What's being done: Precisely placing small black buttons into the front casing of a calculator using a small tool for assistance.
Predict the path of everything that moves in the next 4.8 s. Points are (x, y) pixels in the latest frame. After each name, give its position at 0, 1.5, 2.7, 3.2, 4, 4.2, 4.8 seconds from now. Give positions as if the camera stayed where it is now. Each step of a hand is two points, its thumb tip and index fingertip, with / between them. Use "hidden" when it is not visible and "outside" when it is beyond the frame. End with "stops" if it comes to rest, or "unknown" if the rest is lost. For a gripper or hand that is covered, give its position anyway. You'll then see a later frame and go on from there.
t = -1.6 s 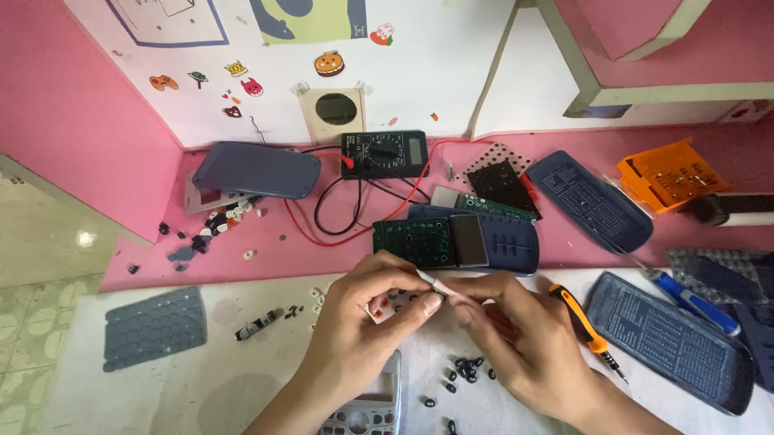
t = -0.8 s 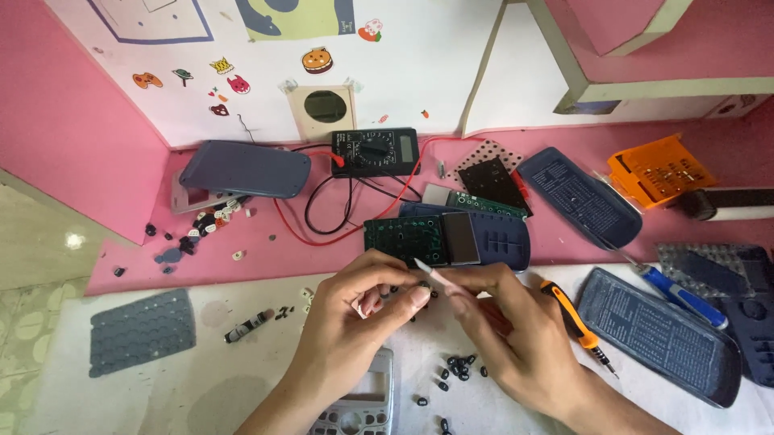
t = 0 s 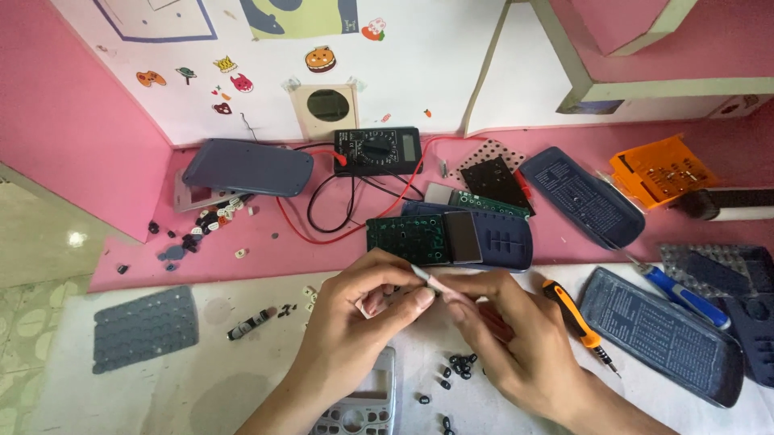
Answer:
pink craft knife: (453, 294) (477, 290) (458, 286) (482, 318) (466, 299) (460, 297) (459, 309)
small black button: (437, 292) (433, 294) (422, 286) (444, 306) (429, 294) stops
left hand: (428, 295)/(431, 293) (425, 299)/(432, 294) (412, 287)/(415, 285) (437, 307)/(442, 303) (423, 295)/(428, 292) (424, 295)/(430, 292) (426, 294)/(432, 298)
right hand: (457, 310)/(443, 286) (462, 309)/(452, 281) (457, 299)/(443, 273) (462, 315)/(463, 307) (458, 311)/(463, 293) (452, 310)/(460, 293) (457, 322)/(468, 304)

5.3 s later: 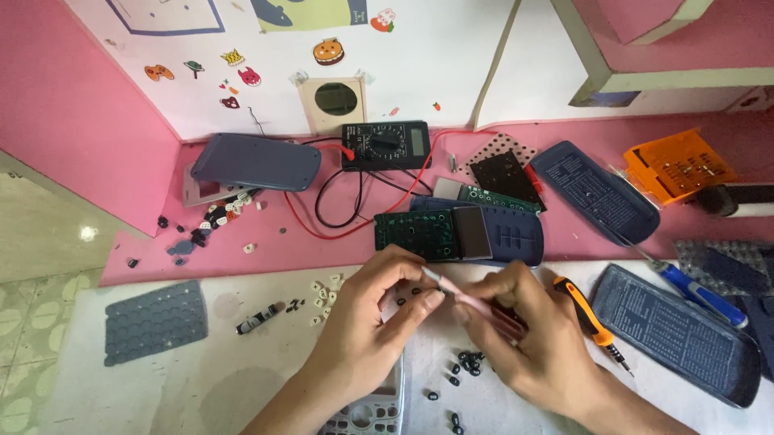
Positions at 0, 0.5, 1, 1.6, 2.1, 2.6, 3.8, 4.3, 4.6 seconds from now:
pink craft knife: (469, 301) (471, 307) (472, 307) (475, 294) (493, 267) (502, 332) (458, 280) (488, 307) (486, 296)
small black button: (443, 291) hidden hidden (442, 288) (438, 286) (440, 294) (406, 269) hidden hidden
left hand: (436, 292)/(435, 294) (432, 293)/(431, 287) (436, 296)/(434, 292) (436, 291)/(440, 287) (434, 289)/(432, 285) (435, 295)/(434, 297) (397, 268)/(395, 264) (398, 294)/(404, 285) (386, 296)/(412, 292)
right hand: (464, 315)/(477, 303) (465, 320)/(473, 308) (467, 318)/(474, 306) (466, 304)/(477, 299) (480, 282)/(472, 238) (445, 294)/(446, 286) (418, 275)/(418, 268) (448, 290)/(441, 283) (447, 290)/(438, 284)

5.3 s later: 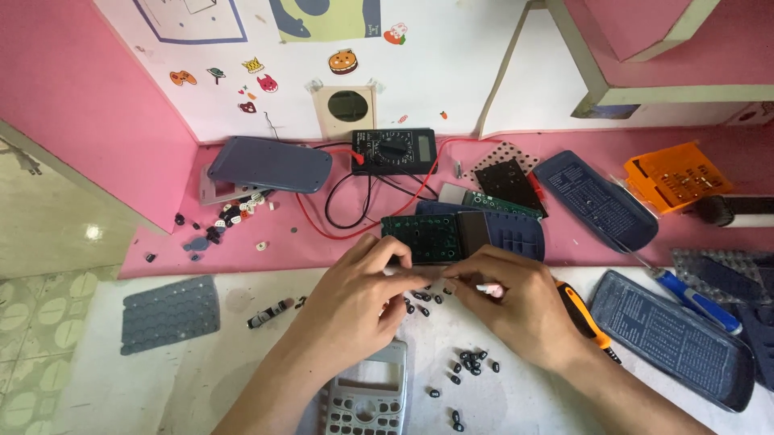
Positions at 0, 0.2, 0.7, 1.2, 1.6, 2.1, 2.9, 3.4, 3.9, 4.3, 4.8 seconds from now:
pink craft knife: (492, 290) (507, 286) (465, 306) (475, 303) (469, 302) (480, 298) (506, 347) (503, 349) (527, 303) (522, 321) (475, 281)
small black button: hidden hidden hidden hidden hidden hidden hidden hidden (464, 293) (455, 303) (440, 281)
left hand: (398, 295)/(424, 284) (397, 291)/(423, 275) (397, 290)/(422, 289) (397, 292)/(419, 285) (395, 290)/(420, 282) (395, 291)/(417, 283) (405, 276)/(418, 269) (410, 283)/(421, 275) (452, 311)/(449, 290) (451, 305)/(450, 299) (435, 284)/(439, 281)
right hand: (450, 284)/(443, 277) (463, 282)/(452, 275) (451, 300)/(434, 285) (468, 294)/(430, 276) (441, 299)/(424, 269) (464, 284)/(433, 270) (501, 342)/(453, 361) (502, 342)/(458, 363) (465, 299)/(467, 294) (454, 314)/(461, 304) (474, 303)/(467, 269)

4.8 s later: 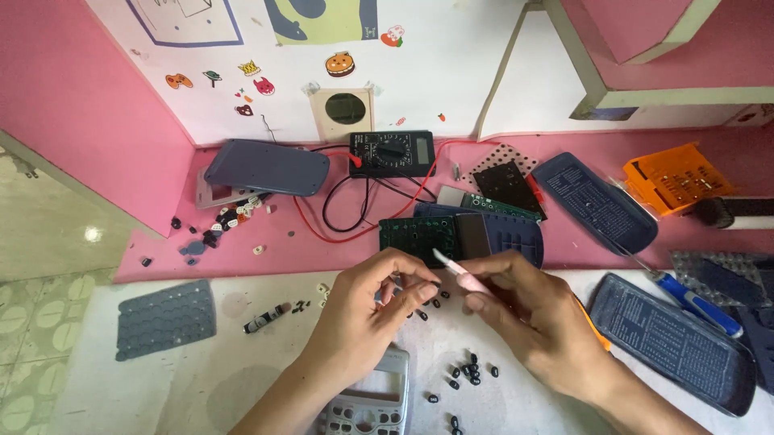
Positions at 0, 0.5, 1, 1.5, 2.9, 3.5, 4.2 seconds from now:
pink craft knife: (472, 284) (467, 298) (466, 294) (460, 286) (467, 290) (462, 296) (509, 279)
left hand: (431, 288)/(434, 285) (433, 290)/(435, 284) (436, 290)/(432, 278) (432, 294)/(430, 277) (438, 294)/(444, 284) stops
right hand: (470, 306)/(464, 272) (459, 316)/(449, 281) (458, 308)/(455, 284) (466, 299)/(452, 275) (469, 301)/(457, 273) (473, 307)/(456, 289) (493, 289)/(501, 270)

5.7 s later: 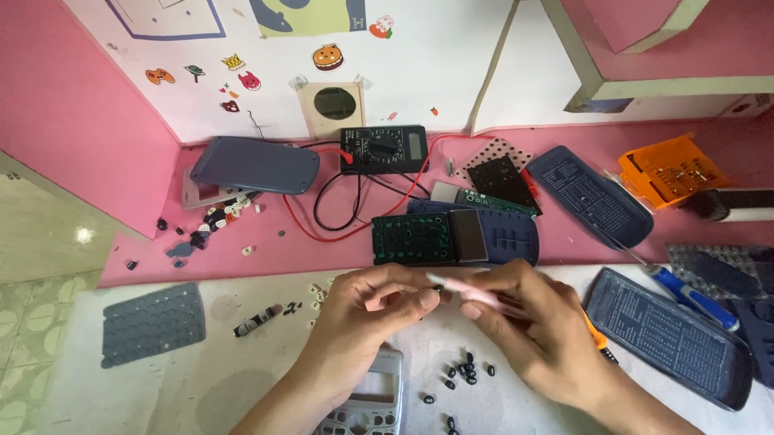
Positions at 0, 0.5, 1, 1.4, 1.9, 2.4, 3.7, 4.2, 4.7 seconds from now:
pink craft knife: (479, 296) (473, 296) (471, 296) (469, 292) (469, 290) (495, 314) (472, 303) (476, 300) (478, 297)
small black button: (438, 289) (436, 288) (438, 287) (435, 282) (438, 289) (450, 304) (437, 302) stops
left hand: (435, 296)/(438, 292) (433, 295)/(432, 291) (434, 296)/(432, 285) (434, 295)/(433, 282) (435, 298)/(440, 288) (445, 304)/(458, 309) (438, 302)/(452, 301) (435, 302)/(443, 308) (434, 300)/(435, 309)
right hand: (468, 315)/(474, 292) (465, 311)/(468, 293) (463, 309)/(470, 297) (460, 304)/(458, 286) (459, 304)/(463, 292) (454, 319)/(455, 298) (465, 319)/(465, 294) (471, 316)/(468, 290) (474, 312)/(473, 286)

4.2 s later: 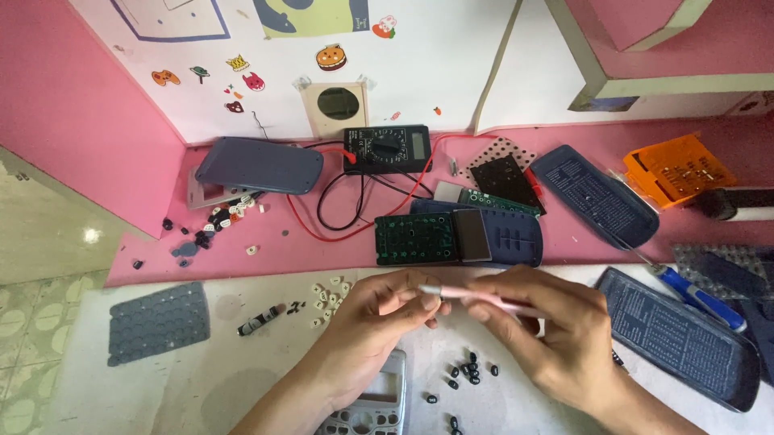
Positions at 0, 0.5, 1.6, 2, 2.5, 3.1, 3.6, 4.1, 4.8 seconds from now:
pink craft knife: (479, 298) (481, 295) (475, 297) (477, 281) (502, 312) (483, 289) (470, 303) (459, 294) (455, 284)
small black button: (439, 298) (440, 296) (437, 283) (441, 286) (454, 303) (442, 288) (440, 300) (437, 288) (436, 283)
left hand: (438, 300)/(447, 306) (437, 298)/(438, 307) (433, 286)/(434, 297) (435, 286)/(442, 296) (446, 299)/(454, 309) (434, 289)/(448, 296) (438, 293)/(468, 285) (429, 283)/(451, 289) (425, 281)/(436, 289)
right hand: (474, 314)/(471, 288) (477, 310)/(477, 284) (468, 304)/(478, 298) (469, 288)/(474, 281) (455, 314)/(457, 297) (483, 299)/(482, 300) (461, 314)/(466, 304) (469, 305)/(453, 292) (465, 297)/(449, 274)

